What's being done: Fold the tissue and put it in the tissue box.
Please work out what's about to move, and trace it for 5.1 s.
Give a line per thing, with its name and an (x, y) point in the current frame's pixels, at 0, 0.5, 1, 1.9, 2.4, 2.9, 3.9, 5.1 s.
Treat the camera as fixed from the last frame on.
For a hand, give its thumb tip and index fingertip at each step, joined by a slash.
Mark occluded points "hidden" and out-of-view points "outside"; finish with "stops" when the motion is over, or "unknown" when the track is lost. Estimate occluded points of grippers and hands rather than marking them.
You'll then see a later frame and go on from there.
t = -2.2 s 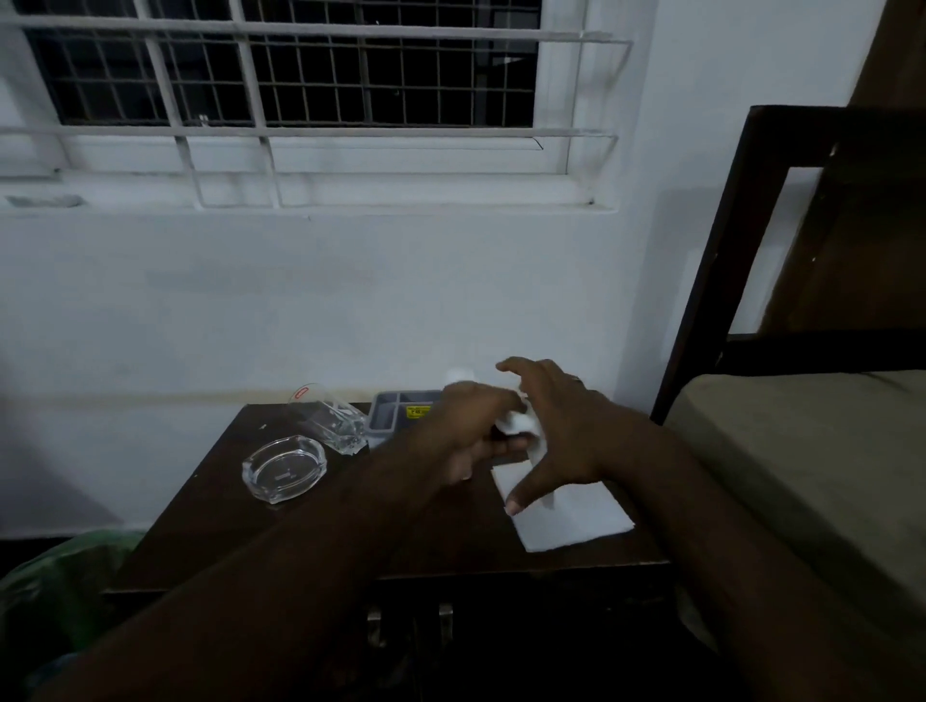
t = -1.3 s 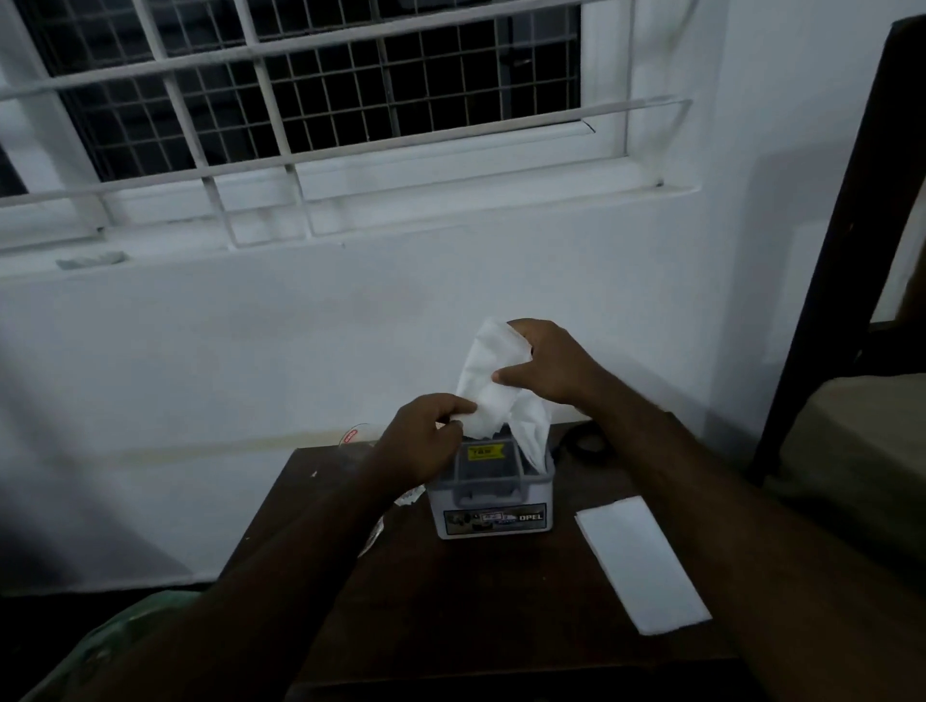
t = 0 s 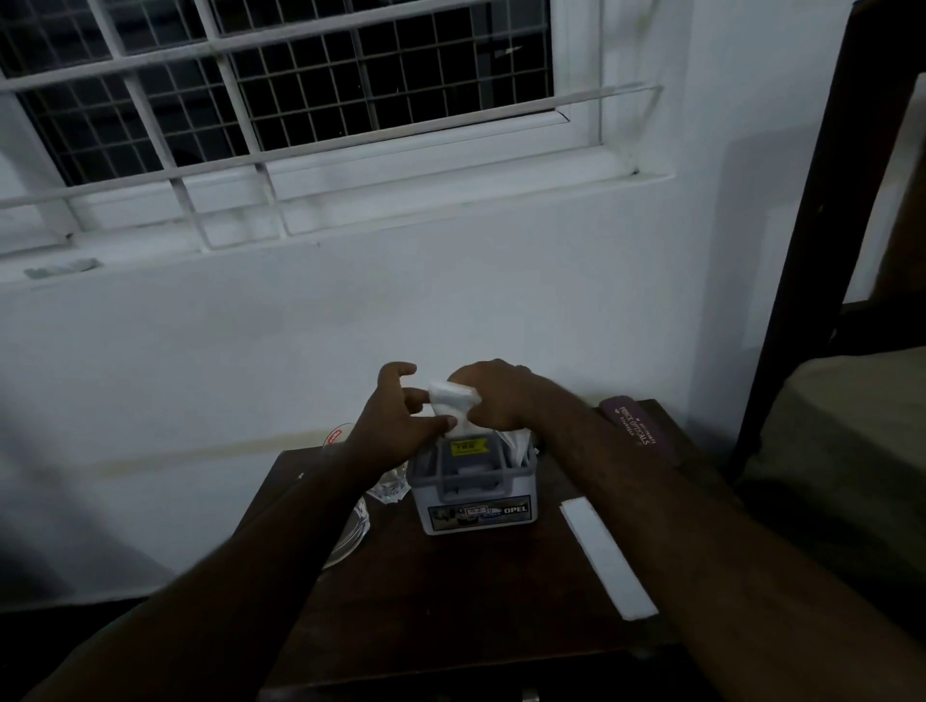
white paper tissue: (454, 405) (466, 406) (469, 404) (457, 386) stops
white paper tissue: (609, 559) (609, 559) (609, 559) (662, 572) (658, 551) (642, 554) (418, 379) (420, 448)
left hand: (455, 423)/(419, 375) (457, 424)/(444, 396) (450, 414)/(439, 392) (605, 521)/(598, 489) (582, 526)/(594, 516) (604, 533)/(594, 498) (366, 401)/(374, 412) (384, 461)/(403, 456)
right hand: (463, 416)/(452, 391) (512, 421)/(501, 381) (515, 437)/(525, 398) (667, 524)/(645, 501) (673, 532)/(659, 510) (679, 590)/(651, 548) (412, 388)/(439, 298) (394, 412)/(416, 386)

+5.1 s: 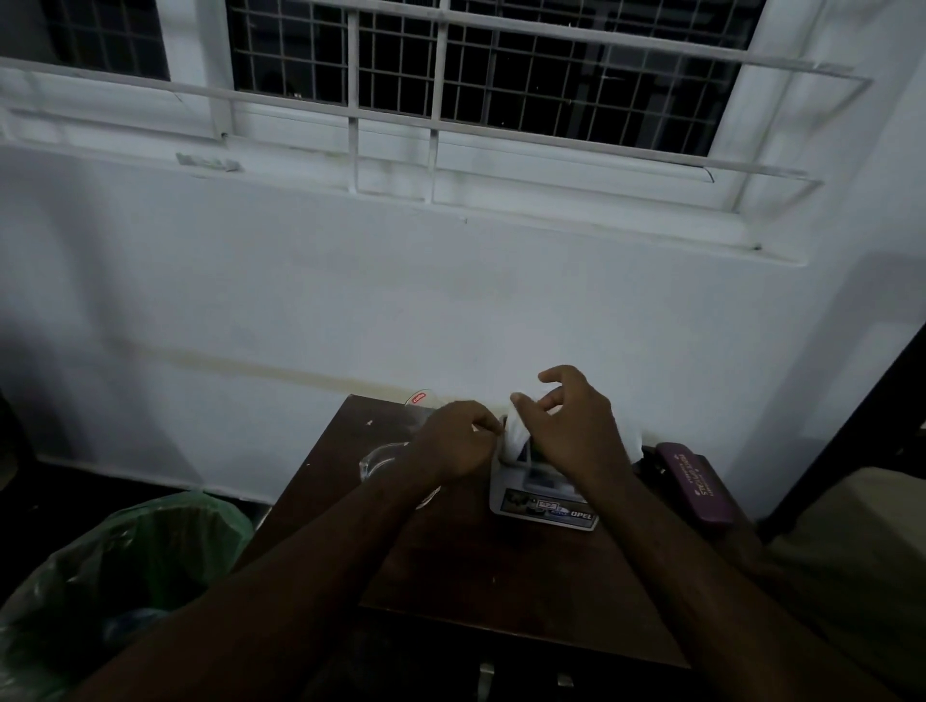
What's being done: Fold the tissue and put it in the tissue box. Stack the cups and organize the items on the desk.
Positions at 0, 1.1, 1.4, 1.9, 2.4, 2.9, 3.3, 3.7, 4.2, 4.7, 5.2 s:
white paper tissue: (515, 434) (518, 383) stops
grey plastic tissue box: (544, 488) (555, 455) (552, 436) (545, 425) stops
clear glass mug with red label: (425, 407) (425, 407) (425, 407) (425, 407) (441, 437) (436, 428) (428, 367) (433, 388) stops
round glass ashtray: (391, 469) (391, 469) (391, 469) (391, 469) (406, 477) (404, 472) (421, 438) (431, 431) stops
left hand: (486, 436)/(501, 436) (535, 522)/(527, 442) (535, 493)/(524, 416) (518, 452)/(487, 373) (409, 525)/(386, 417) (411, 515)/(379, 413) (420, 472)/(417, 430) (422, 456)/(407, 391) (422, 445)/(413, 385) (485, 456)/(479, 414) (520, 475)/(510, 411)
right hand: (516, 396)/(537, 379) (548, 520)/(593, 449) (547, 495)/(588, 427) (544, 442)/(568, 402) (404, 408)/(441, 387) (399, 419)/(432, 399) (398, 353)/(439, 327) (408, 375)/(455, 352) (411, 377)/(461, 358) (570, 444)/(622, 433) (541, 464)/(578, 432)

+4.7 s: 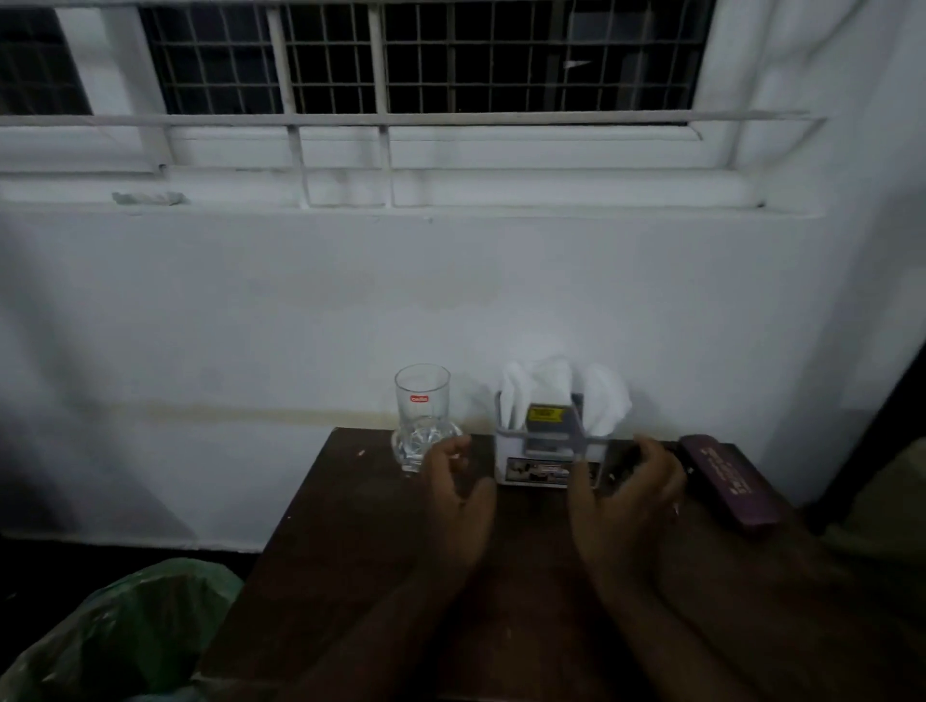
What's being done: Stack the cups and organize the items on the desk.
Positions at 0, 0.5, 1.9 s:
left hand: (486, 484)/(472, 436) (529, 500)/(508, 428) (518, 497)/(500, 438)
right hand: (581, 457)/(639, 436) (552, 484)/(589, 440) (703, 509)/(734, 476)

